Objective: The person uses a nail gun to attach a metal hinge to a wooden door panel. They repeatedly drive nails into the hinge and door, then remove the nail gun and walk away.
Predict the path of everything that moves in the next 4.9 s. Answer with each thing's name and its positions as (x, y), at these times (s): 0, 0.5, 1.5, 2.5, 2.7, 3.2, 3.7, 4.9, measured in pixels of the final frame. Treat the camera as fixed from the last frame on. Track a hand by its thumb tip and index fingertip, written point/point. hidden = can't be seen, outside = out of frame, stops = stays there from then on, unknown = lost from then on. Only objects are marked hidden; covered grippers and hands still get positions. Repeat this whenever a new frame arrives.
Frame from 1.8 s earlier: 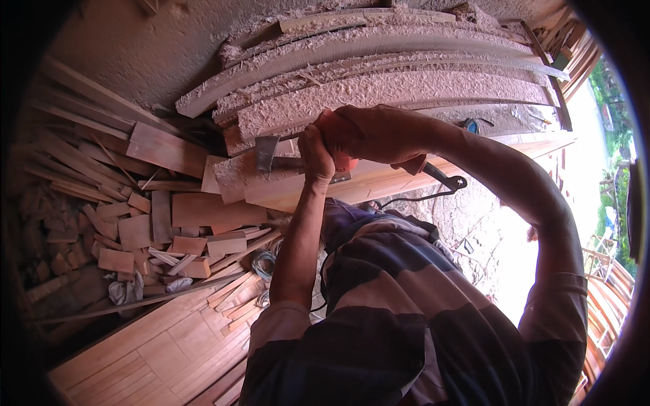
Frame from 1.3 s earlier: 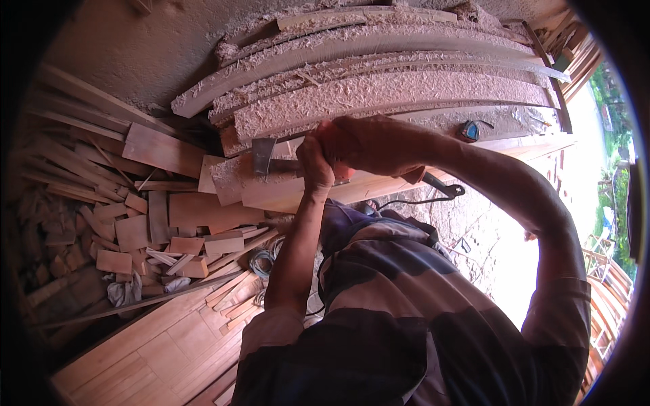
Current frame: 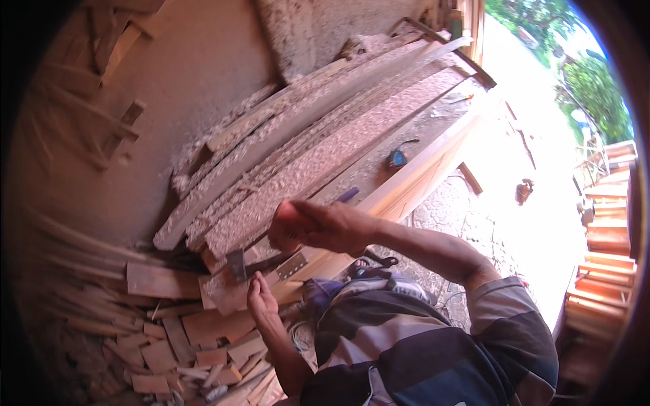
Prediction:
orange-red corded drill: (290, 225) (300, 221) (306, 216) (298, 232) (293, 235) (288, 236) (286, 241) (252, 254)
left hand: (254, 280)/(255, 276) (248, 265)/(242, 261) (246, 257)/(248, 254) (258, 259)/(255, 256) (258, 262)/(256, 259) (258, 261)/(259, 257) (264, 261)/(265, 258) (227, 254)/(245, 238)
right hand: (306, 240)/(297, 204) (303, 237)/(292, 207) (319, 230)/(307, 214) (335, 243)/(314, 199) (328, 246)/(310, 202) (320, 244)/(301, 205) (317, 247)/(298, 207) (251, 265)/(242, 245)

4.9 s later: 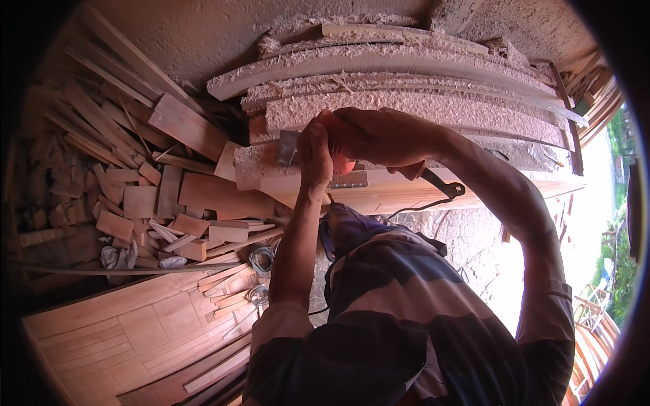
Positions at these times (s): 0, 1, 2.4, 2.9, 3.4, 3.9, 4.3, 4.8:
orange-red corded drill: (341, 140) (339, 145) (339, 145) (343, 155) (474, 167) (491, 260) (449, 313) (440, 328)
left hand: (314, 123)/(336, 122) (314, 126)/(336, 130) (313, 136)/(335, 136) (301, 180)/(291, 163) (349, 195)/(343, 165) (352, 185)/(347, 170) (345, 183)/(346, 161) (318, 174)/(328, 185)
right hand: (344, 149)/(337, 125) (339, 152)/(345, 138) (335, 154)/(342, 141) (347, 164)/(326, 125) (466, 188)/(483, 154) (472, 276)/(489, 269) (437, 315)/(434, 311) (430, 336)/(427, 329)

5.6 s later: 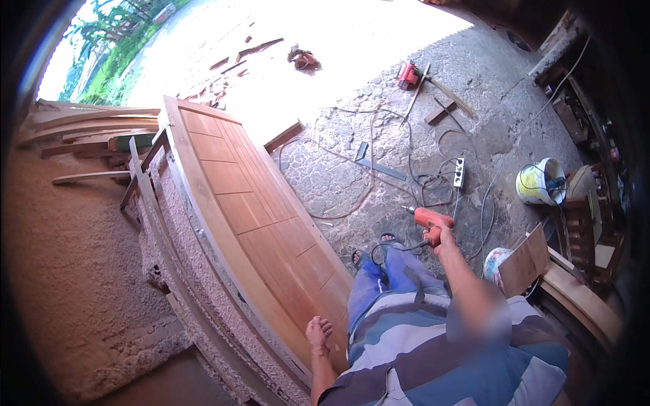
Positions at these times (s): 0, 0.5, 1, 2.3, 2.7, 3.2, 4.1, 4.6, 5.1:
orange-red corded drill: (433, 220) (426, 234) (425, 204) (421, 196) stops
left hand: (316, 317)/(320, 318) (312, 290)/(313, 293) (341, 289)/(332, 270) (207, 201)/(202, 212) (199, 202)/(211, 206) (201, 199)/(211, 201) (200, 201)/(208, 206) (184, 169)/(182, 170) (187, 172)/(186, 174)
right hand: (441, 219)/(432, 224) (434, 233)/(426, 233) (432, 208)/(424, 208) (329, 122)/(329, 120) (173, 137)/(172, 139) (191, 161)/(181, 148) (189, 163)/(189, 161) (188, 160)/(186, 165) (188, 158)/(187, 164)

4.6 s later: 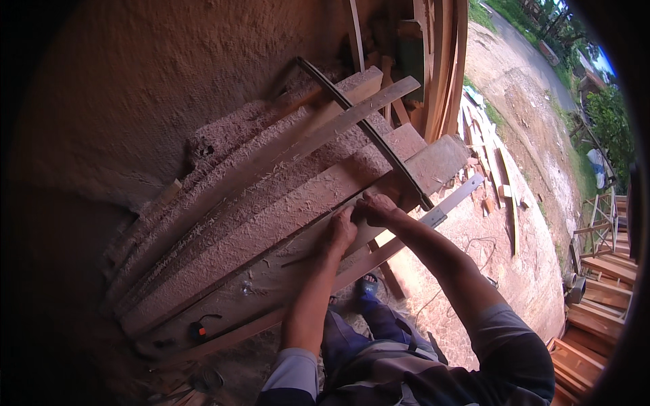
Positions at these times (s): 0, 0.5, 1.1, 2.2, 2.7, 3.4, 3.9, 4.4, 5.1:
blue and black tape measure: (197, 331) (197, 331) (197, 331) (197, 331) (197, 331) (197, 331) (197, 331) (200, 323) (161, 335)
yellow-handled screwdriver: (305, 258) (305, 258) (305, 258) (305, 258) (305, 258) (305, 258) (250, 270) (193, 321) (162, 343)
handful of small dark screws: (362, 208) (363, 204) (343, 222) (313, 293) (308, 318) hidden hidden hidden hidden
left hand: (351, 216)/(351, 206) (349, 209)/(348, 203) (331, 207)/(341, 212) (289, 281)/(309, 279) (295, 289)/(310, 294) (318, 345)/(331, 345) (326, 375)/(331, 366) outside outside
right hand: (367, 215)/(360, 207) (371, 210)/(363, 206) (362, 201)/(363, 197) (360, 207)/(360, 196) (361, 225)/(363, 225) (340, 224)/(327, 217) (272, 258)/(274, 258) (215, 315)/(195, 304) (173, 333)/(164, 317)

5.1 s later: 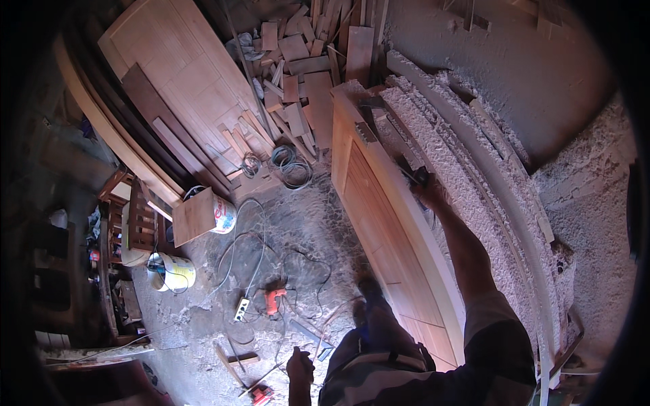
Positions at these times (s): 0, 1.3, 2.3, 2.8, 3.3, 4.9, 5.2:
blue and black tape measure: (420, 178) (315, 291) (307, 300) (288, 313) hidden hidden hidden
yellow-handled screwdriver: (411, 177) (314, 282) (313, 306) hidden hidden hidden hidden
blue-handled chisel: (407, 167) (309, 282) (305, 292) hidden hidden hidden hidden
left hand: (293, 347)/(308, 354) (355, 380)/(354, 382) (353, 379)/(356, 386) (347, 365)/(351, 366) (244, 405)/(246, 394) (150, 375)/(155, 374) (132, 363)/(138, 361)
right hand: (413, 189)/(427, 176) (331, 290)/(330, 279) (315, 297)/(317, 299) (335, 334)/(335, 329) (250, 390)/(252, 394) (158, 346)/(162, 346) (141, 336)/(145, 336)

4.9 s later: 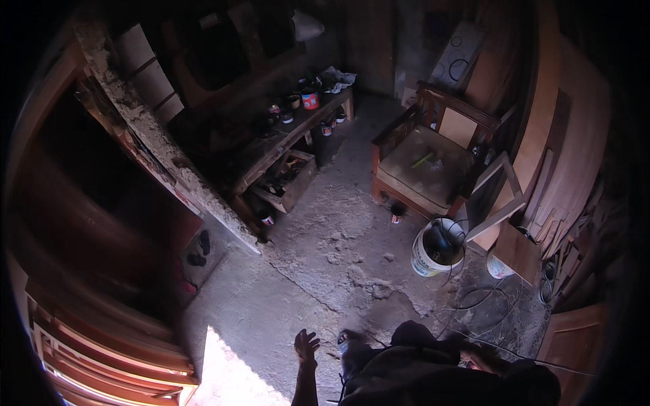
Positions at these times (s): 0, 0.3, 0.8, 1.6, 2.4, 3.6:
left hand: (303, 331)/(304, 330) (280, 281)/(283, 283) (259, 286)/(264, 291) (266, 235)/(268, 244) (279, 204)/(290, 201) (322, 132)/(321, 140)
right hand: (425, 337)/(422, 337) (400, 298)/(397, 299) (395, 249)/(397, 248) (373, 183)/(376, 185) (297, 158)/(292, 163) (329, 133)/(329, 138)

